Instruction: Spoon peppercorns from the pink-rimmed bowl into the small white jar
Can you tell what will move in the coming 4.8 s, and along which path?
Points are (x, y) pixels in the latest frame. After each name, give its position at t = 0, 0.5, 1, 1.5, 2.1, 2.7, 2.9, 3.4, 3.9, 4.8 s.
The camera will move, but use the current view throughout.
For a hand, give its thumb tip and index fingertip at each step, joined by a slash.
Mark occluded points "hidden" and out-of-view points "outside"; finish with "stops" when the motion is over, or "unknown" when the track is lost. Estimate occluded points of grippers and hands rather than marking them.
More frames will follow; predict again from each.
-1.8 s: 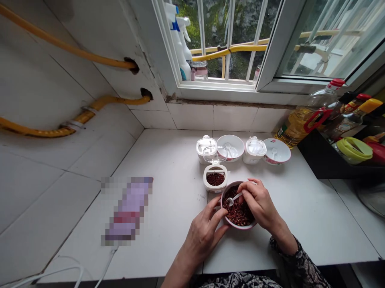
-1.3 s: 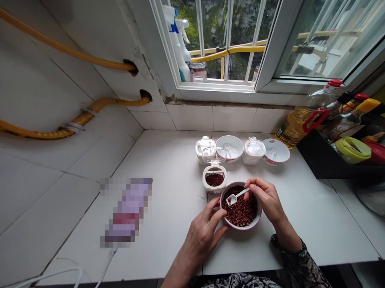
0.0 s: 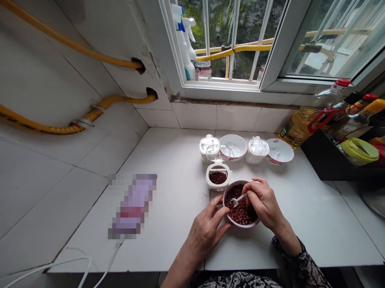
small white plastic spoon: (240, 198) (243, 195) (242, 189) (236, 182) (242, 195) (240, 186) (233, 175) (241, 191) (241, 196) (227, 179)
right hand: (248, 190)/(243, 198) (255, 185)/(249, 191) (254, 180)/(250, 185) (253, 187)/(244, 187) (253, 185)/(248, 190) (253, 180)/(248, 182) (249, 181)/(241, 179) (250, 190)/(243, 194) (252, 185)/(246, 190) (239, 189)/(229, 187)

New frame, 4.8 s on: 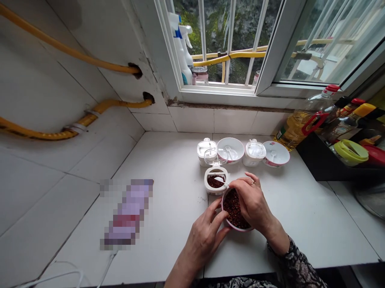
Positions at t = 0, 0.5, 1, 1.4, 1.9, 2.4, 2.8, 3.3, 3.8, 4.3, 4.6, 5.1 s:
small white plastic spoon: (225, 182) (235, 200) (240, 197) (237, 185) (232, 183) (237, 200) (240, 197) (230, 180) (242, 194) (236, 200) (237, 199) (235, 182)
right hand: (238, 192)/(228, 190) (243, 195)/(238, 201) (251, 187)/(246, 192) (251, 180)/(246, 181) (250, 186)/(244, 185) (246, 190)/(241, 196) (250, 185)/(248, 189) (244, 187)/(237, 185) (254, 192)/(246, 196) (246, 191)/(240, 197) (248, 189)/(243, 195) (251, 184)/(244, 181)

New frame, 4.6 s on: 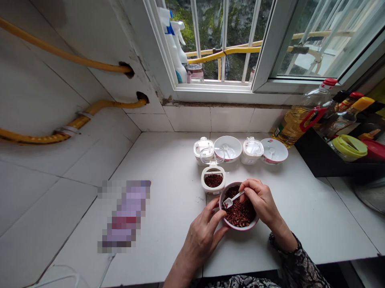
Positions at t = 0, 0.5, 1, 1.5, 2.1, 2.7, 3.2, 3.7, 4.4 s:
small white plastic spoon: (235, 198) (231, 181) (237, 197) (238, 199) (227, 180) (233, 202) (238, 200) (239, 199) (232, 179)
right hand: (245, 188)/(240, 194) (248, 182)/(241, 180) (249, 193)/(242, 198) (248, 188)/(244, 194) (244, 187)/(235, 186) (240, 196)/(235, 203) (246, 191)/(241, 199) (249, 187)/(244, 195) (248, 179)/(242, 176)

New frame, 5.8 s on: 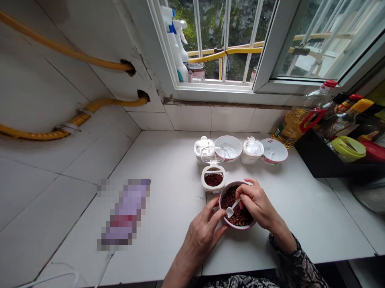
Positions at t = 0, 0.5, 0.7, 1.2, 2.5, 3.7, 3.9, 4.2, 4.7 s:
small white plastic spoon: (234, 206) (239, 199) (236, 184) (239, 191) (222, 183) (238, 188) (232, 177) (230, 183) (236, 198)
right hand: (243, 194)/(239, 202) (249, 186)/(245, 190) (251, 178)/(246, 180) (253, 188)/(244, 192) (236, 190)/(226, 189) (250, 180)/(245, 183) (246, 181)/(238, 179) (246, 189)/(236, 190) (245, 188)/(240, 196)

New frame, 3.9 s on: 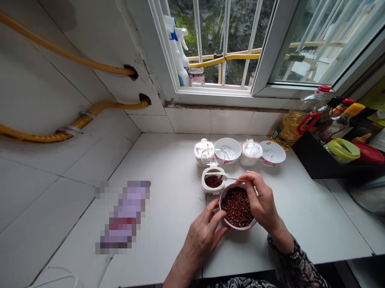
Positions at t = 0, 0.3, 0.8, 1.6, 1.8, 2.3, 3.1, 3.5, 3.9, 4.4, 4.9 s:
small white plastic spoon: (231, 178) (230, 184) (236, 199) (239, 196) (240, 195) (223, 182) (238, 197) (238, 192) (221, 183) (232, 201) (239, 196)
right hand: (245, 182)/(238, 180) (245, 190)/(235, 191) (245, 189)/(239, 197) (249, 185)/(244, 192) (250, 184)/(245, 190) (236, 191)/(226, 188) (248, 186)/(244, 193) (249, 182)/(246, 186) (234, 192)/(225, 191) (239, 195)/(234, 201) (248, 186)/(245, 191)

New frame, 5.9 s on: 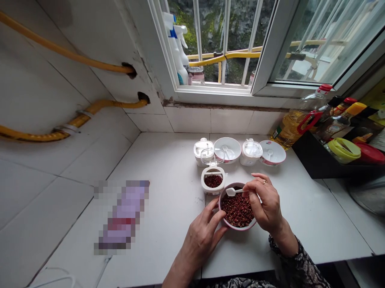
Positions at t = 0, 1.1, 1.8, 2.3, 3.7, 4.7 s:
small white plastic spoon: (238, 191) (231, 183) (234, 205) (239, 196) (223, 182) (237, 200)
right hand: (250, 190)/(242, 194) (247, 180)/(241, 181) (241, 199)/(237, 206) (250, 184)/(246, 192) (237, 187)/(228, 189) (246, 187)/(242, 194)

